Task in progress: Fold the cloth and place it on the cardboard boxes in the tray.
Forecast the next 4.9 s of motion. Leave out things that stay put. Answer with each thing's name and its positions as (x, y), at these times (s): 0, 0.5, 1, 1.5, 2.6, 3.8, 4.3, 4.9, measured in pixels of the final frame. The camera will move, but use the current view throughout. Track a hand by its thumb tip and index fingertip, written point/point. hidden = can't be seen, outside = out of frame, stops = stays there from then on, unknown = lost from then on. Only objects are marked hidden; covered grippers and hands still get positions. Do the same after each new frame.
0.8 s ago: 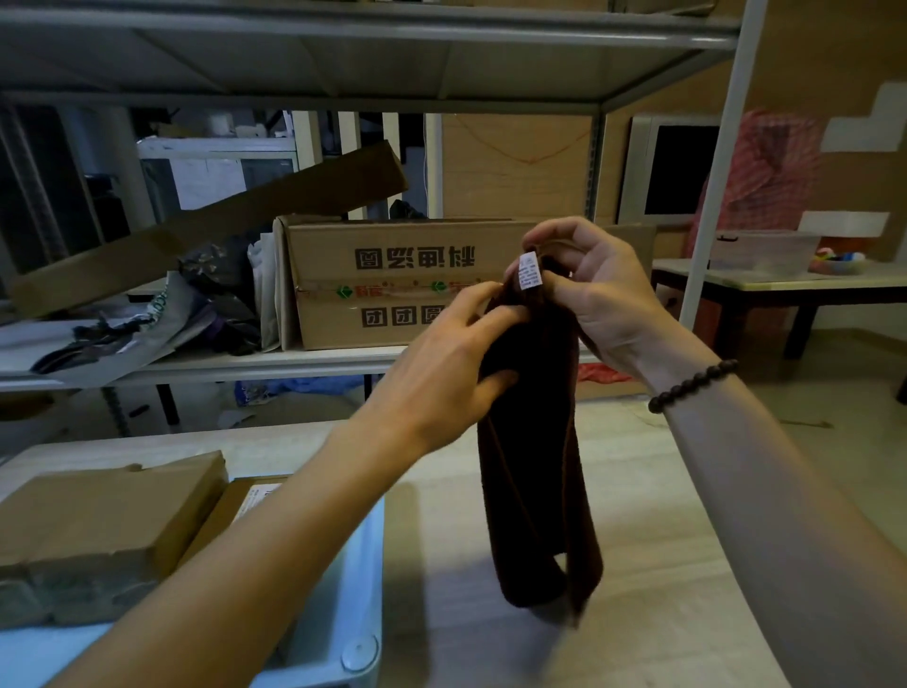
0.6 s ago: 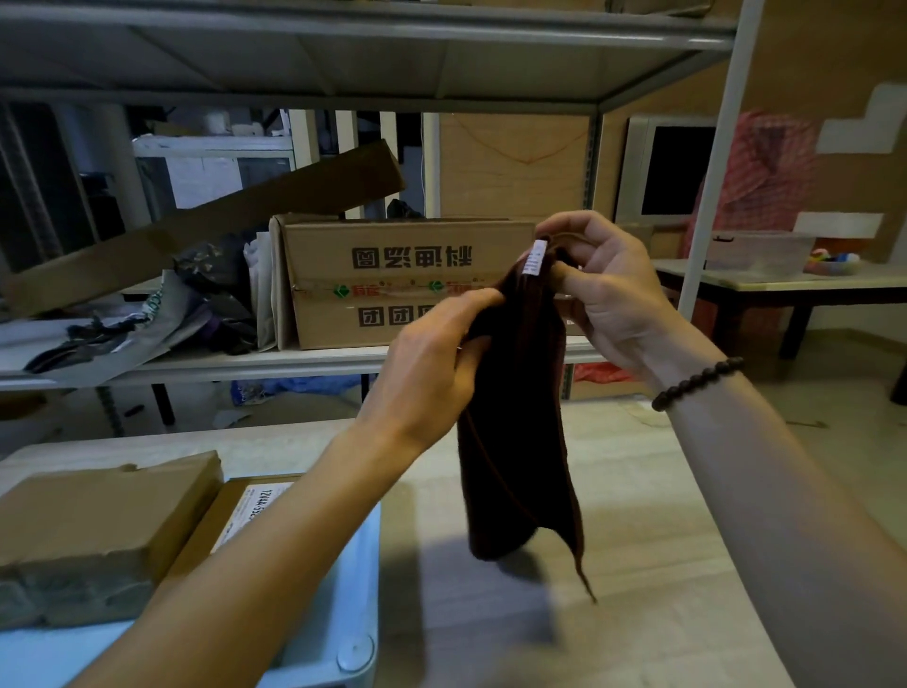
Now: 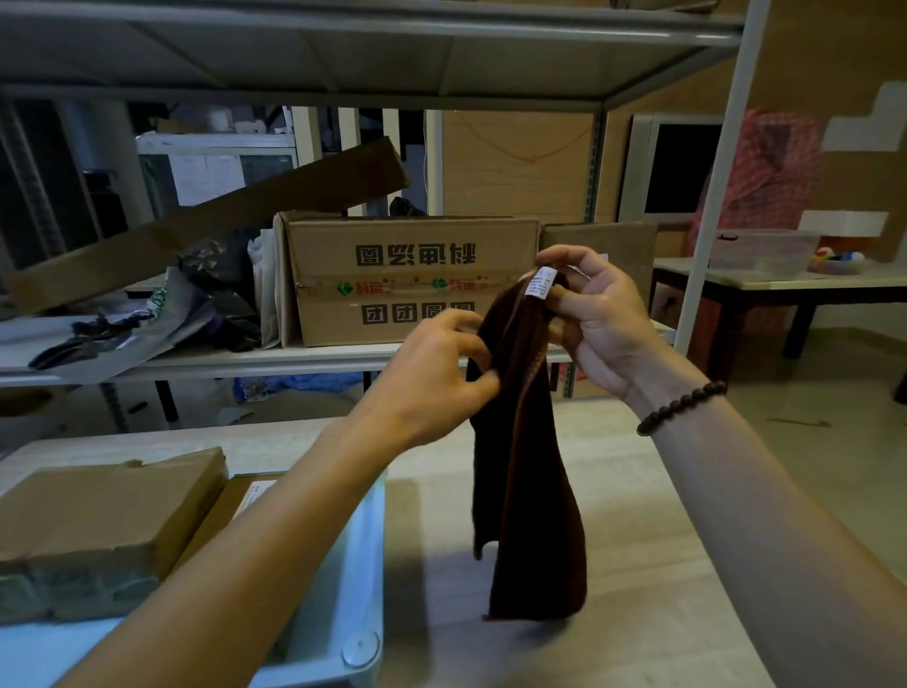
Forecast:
dark brown cloth: (527, 447) (468, 400) (495, 378) (486, 534) (482, 528) (469, 578) (543, 601) (532, 496)
left hand: (505, 373)/(500, 376) (427, 246)/(439, 236) (427, 233)/(431, 233) (433, 458)/(428, 467) (415, 515)/(426, 464) (402, 475)/(401, 442) (400, 484)/(397, 452) (400, 484)/(401, 449)
right hand: (533, 284)/(539, 255) (545, 286)/(534, 273) (556, 257)/(544, 254) (553, 483)/(545, 485) (422, 515)/(432, 481) (411, 563)/(401, 541) (507, 576)/(492, 549) (498, 474)/(497, 475)

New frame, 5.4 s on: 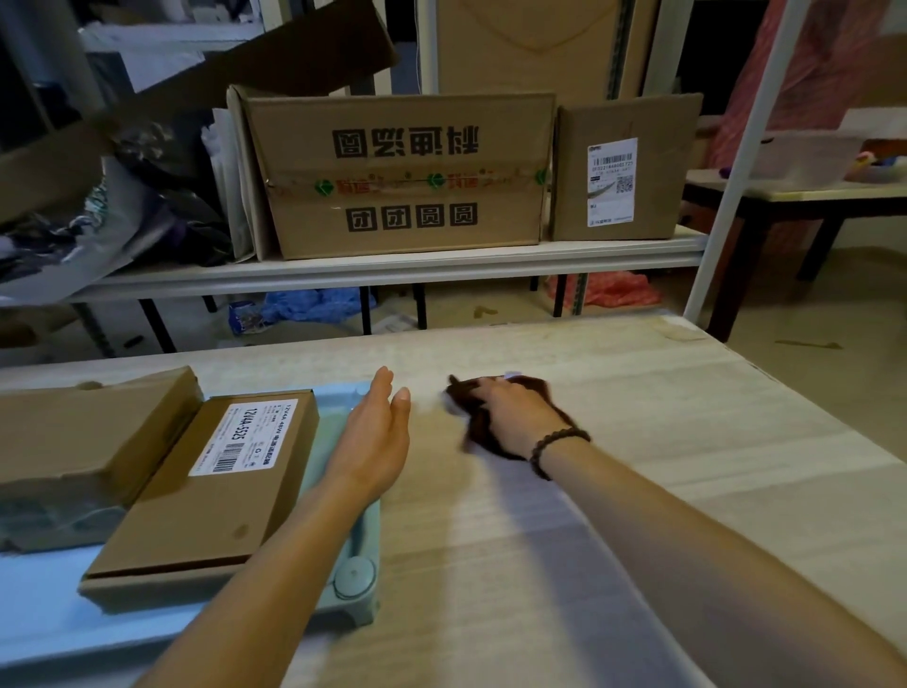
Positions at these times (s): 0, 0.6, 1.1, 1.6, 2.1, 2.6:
dark brown cloth: (510, 417) (630, 482) (504, 533) (513, 539) (441, 451) (222, 313)
left hand: (405, 389)/(389, 363) (405, 393)/(391, 367) (404, 447)/(397, 458) (490, 553)/(472, 529) (411, 383)/(391, 353) (138, 242)/(124, 211)
right hand: (462, 419)/(465, 398) (591, 455)/(581, 450) (454, 515)/(447, 476) (523, 499)/(522, 460) (440, 505)/(474, 413) (295, 306)/(284, 268)

